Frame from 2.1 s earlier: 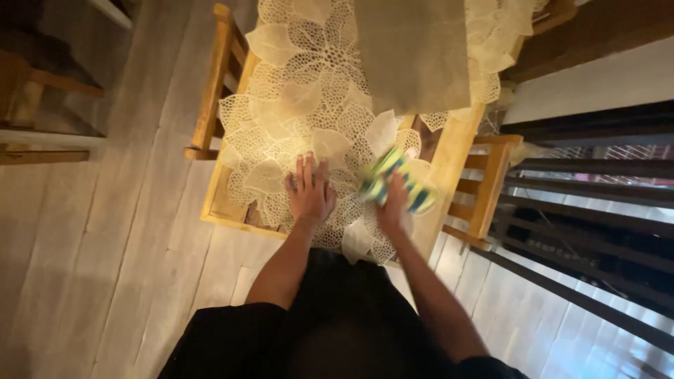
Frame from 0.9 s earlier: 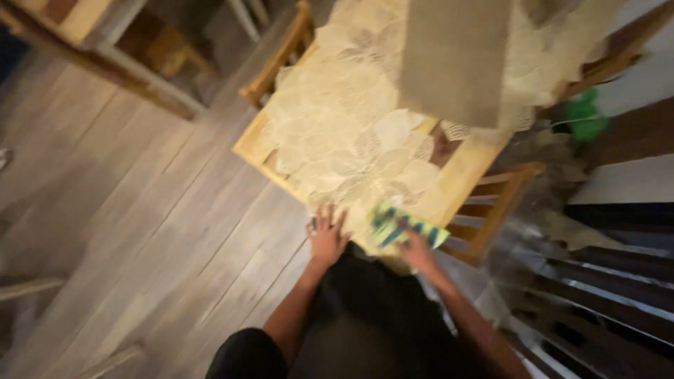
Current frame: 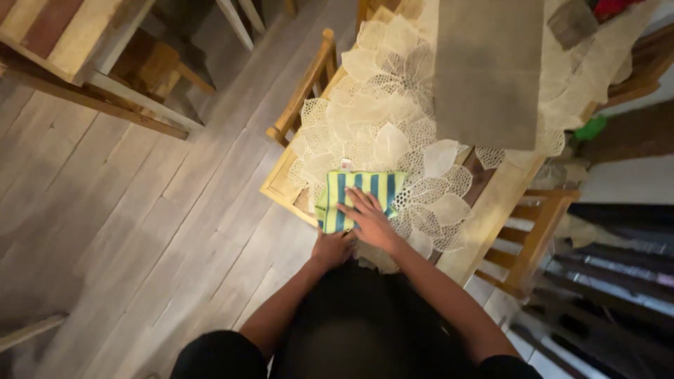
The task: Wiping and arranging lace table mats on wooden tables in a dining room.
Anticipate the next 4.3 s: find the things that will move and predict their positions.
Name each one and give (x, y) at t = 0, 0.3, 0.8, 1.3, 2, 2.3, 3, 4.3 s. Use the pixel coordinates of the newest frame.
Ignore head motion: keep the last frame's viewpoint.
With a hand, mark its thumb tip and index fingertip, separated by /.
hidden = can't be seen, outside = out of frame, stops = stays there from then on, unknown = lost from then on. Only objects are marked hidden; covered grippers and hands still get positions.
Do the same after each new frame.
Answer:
green and blue striped cloth: (358, 200) (412, 152) (379, 210) (435, 231) (497, 258) (537, 272) (432, 236) (511, 271)
cream floral lace mat: (405, 197) (405, 197) (405, 197) (405, 197) (476, 234) (496, 251) (422, 193) (453, 224)
left hand: (354, 252)/(352, 238) (344, 253)/(357, 221) (346, 242)/(349, 230) (354, 239)/(360, 212) (431, 251)/(434, 246) (472, 220)/(478, 228) (364, 202)/(359, 190) (418, 270)/(419, 242)
right hand: (355, 227)/(338, 205) (406, 172)/(395, 150) (369, 227)/(366, 212) (437, 257)/(419, 235) (519, 268)/(513, 260) (537, 293)/(538, 279) (432, 248)/(442, 238) (514, 283)/(518, 276)

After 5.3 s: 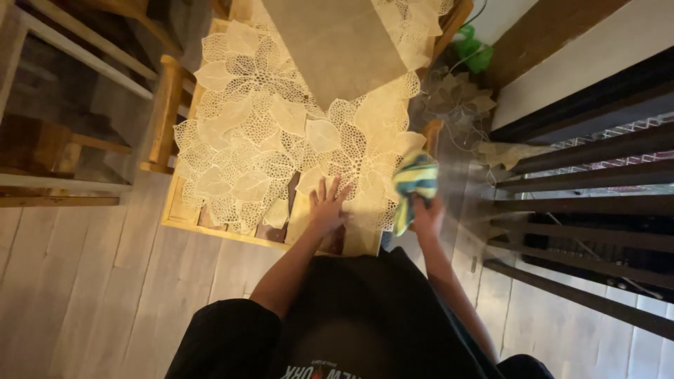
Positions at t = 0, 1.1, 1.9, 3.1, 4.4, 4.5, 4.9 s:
green and blue striped cloth: (415, 184) (369, 227) (375, 201) (395, 283) (260, 238) (266, 233) (277, 199)
left hand: (351, 218)/(351, 184) (336, 238)/(337, 208) (325, 229)/(324, 211) (364, 280)/(373, 260) (217, 230)/(222, 224) (218, 223)/(224, 216) (235, 187)/(223, 172)
right hand: (418, 196)/(419, 189) (381, 249)/(367, 231) (362, 220)/(364, 202) (397, 294)/(398, 283) (265, 243)/(266, 237) (269, 238)/(269, 232) (285, 194)/(284, 189)

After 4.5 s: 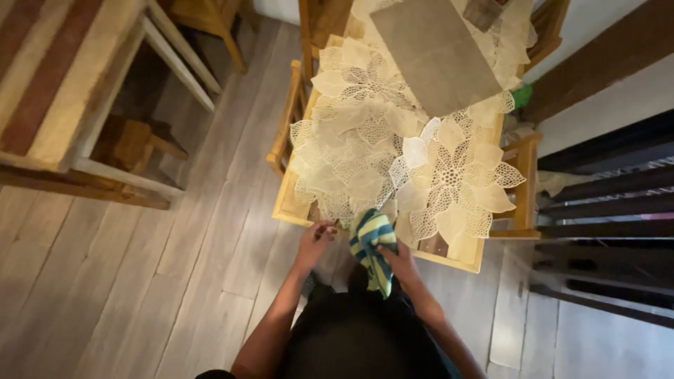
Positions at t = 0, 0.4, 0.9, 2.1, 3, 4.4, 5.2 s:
green and blue striped cloth: (374, 244) (379, 214) (370, 203) (345, 184) (476, 225) (369, 154) (369, 149)
cream floral lace mat: (348, 158) (348, 158) (343, 150) (369, 111) (404, 173) (394, 169) (394, 169)
left hand: (330, 230)/(334, 224) (343, 198)/(331, 184) (338, 181)/(328, 176) (338, 146)/(336, 149) (387, 190)/(390, 177) (340, 112)/(310, 96) (329, 92)/(328, 80)
right hand: (378, 248)/(376, 243) (389, 210)/(386, 205) (378, 194)/(377, 189) (343, 180)/(344, 169) (487, 232)/(496, 225) (363, 152)/(368, 130) (360, 148)/(367, 125)

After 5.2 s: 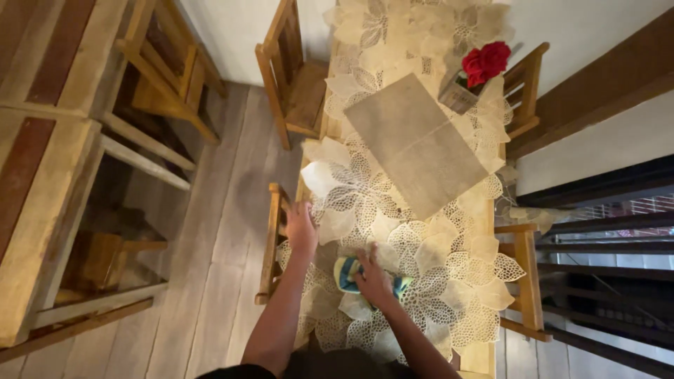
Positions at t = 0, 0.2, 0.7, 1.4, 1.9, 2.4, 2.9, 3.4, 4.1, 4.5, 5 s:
green and blue striped cloth: (366, 277) (357, 276) (360, 268) (431, 293) (428, 298) (430, 285) (415, 348) (439, 357) (473, 305) (449, 345) (451, 332)
left hand: (313, 219)/(311, 207) (309, 194)/(309, 188) (345, 232)/(336, 209) (379, 305)/(384, 274) (377, 315)/(379, 278) (393, 336)/(383, 291) outside/(392, 374) outside (390, 371)/(376, 340) outside/(378, 348) (368, 353)/(356, 332)
right hand: (356, 277)/(360, 247) (351, 273)/(350, 249) (360, 268)/(358, 246) (409, 315)/(411, 292) (410, 324)/(406, 297) (412, 309)/(406, 286) (405, 362)/(409, 333) (442, 361)/(440, 343) (450, 305)/(436, 294) (430, 365)/(411, 356) (431, 327)/(427, 303)

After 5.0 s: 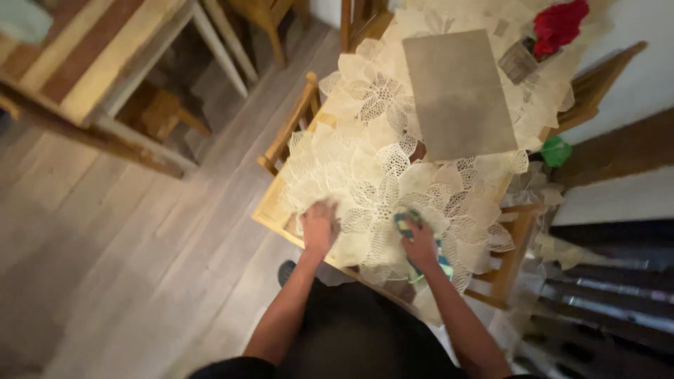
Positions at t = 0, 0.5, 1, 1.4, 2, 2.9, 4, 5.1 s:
green and blue striped cloth: (421, 244) (341, 232) (358, 199) (401, 174) (368, 237) (389, 277) (392, 264) (403, 189)
cream floral lace mat: (384, 208) (384, 208) (384, 208) (384, 208) (382, 201) (376, 183) (378, 209) (382, 214)
left hand: (341, 224)/(338, 202) (328, 201)/(324, 185) (324, 195)/(317, 189) (326, 194)/(317, 191) (320, 191)/(314, 187) (340, 162)/(341, 153) (345, 236)/(340, 214) (335, 232)/(333, 211)
right hand: (406, 235)/(412, 212) (333, 240)/(335, 214) (338, 198)/(331, 176) (392, 169)/(400, 145) (349, 235)/(346, 213) (385, 259)/(386, 245) (387, 242)/(405, 219) (394, 181)/(404, 162)

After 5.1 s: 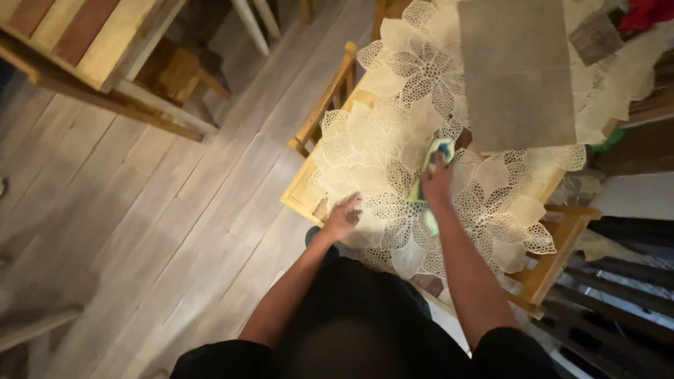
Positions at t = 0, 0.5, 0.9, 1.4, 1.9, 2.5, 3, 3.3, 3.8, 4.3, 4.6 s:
green and blue striped cloth: (435, 179) (442, 204) (405, 249) (441, 227) (407, 243) (419, 270) (443, 285) (475, 279) (517, 282) (472, 252) (389, 254)
cream floral lace mat: (413, 205) (413, 205) (413, 205) (413, 205) (413, 205) (413, 205) (407, 241) (412, 222) (467, 254) (398, 203) (381, 202)
left hand: (358, 217)/(357, 194) (368, 225)/(357, 197) (370, 236)/(361, 201) (364, 240)/(367, 198) (347, 233)/(368, 200) (360, 271)/(374, 255) (390, 286)/(392, 279) (397, 262)/(402, 250) (438, 261)/(445, 256) (335, 212)/(338, 209) (336, 241)/(325, 226)
right hand: (425, 169)/(439, 150) (435, 207)/(431, 189) (390, 260)/(385, 236) (431, 221)/(445, 204) (397, 243)/(412, 224) (409, 267)/(410, 243) (432, 277)/(428, 257) (471, 269)/(476, 249) (527, 273)/(546, 265) (474, 241)/(496, 228) (384, 246)/(397, 218)

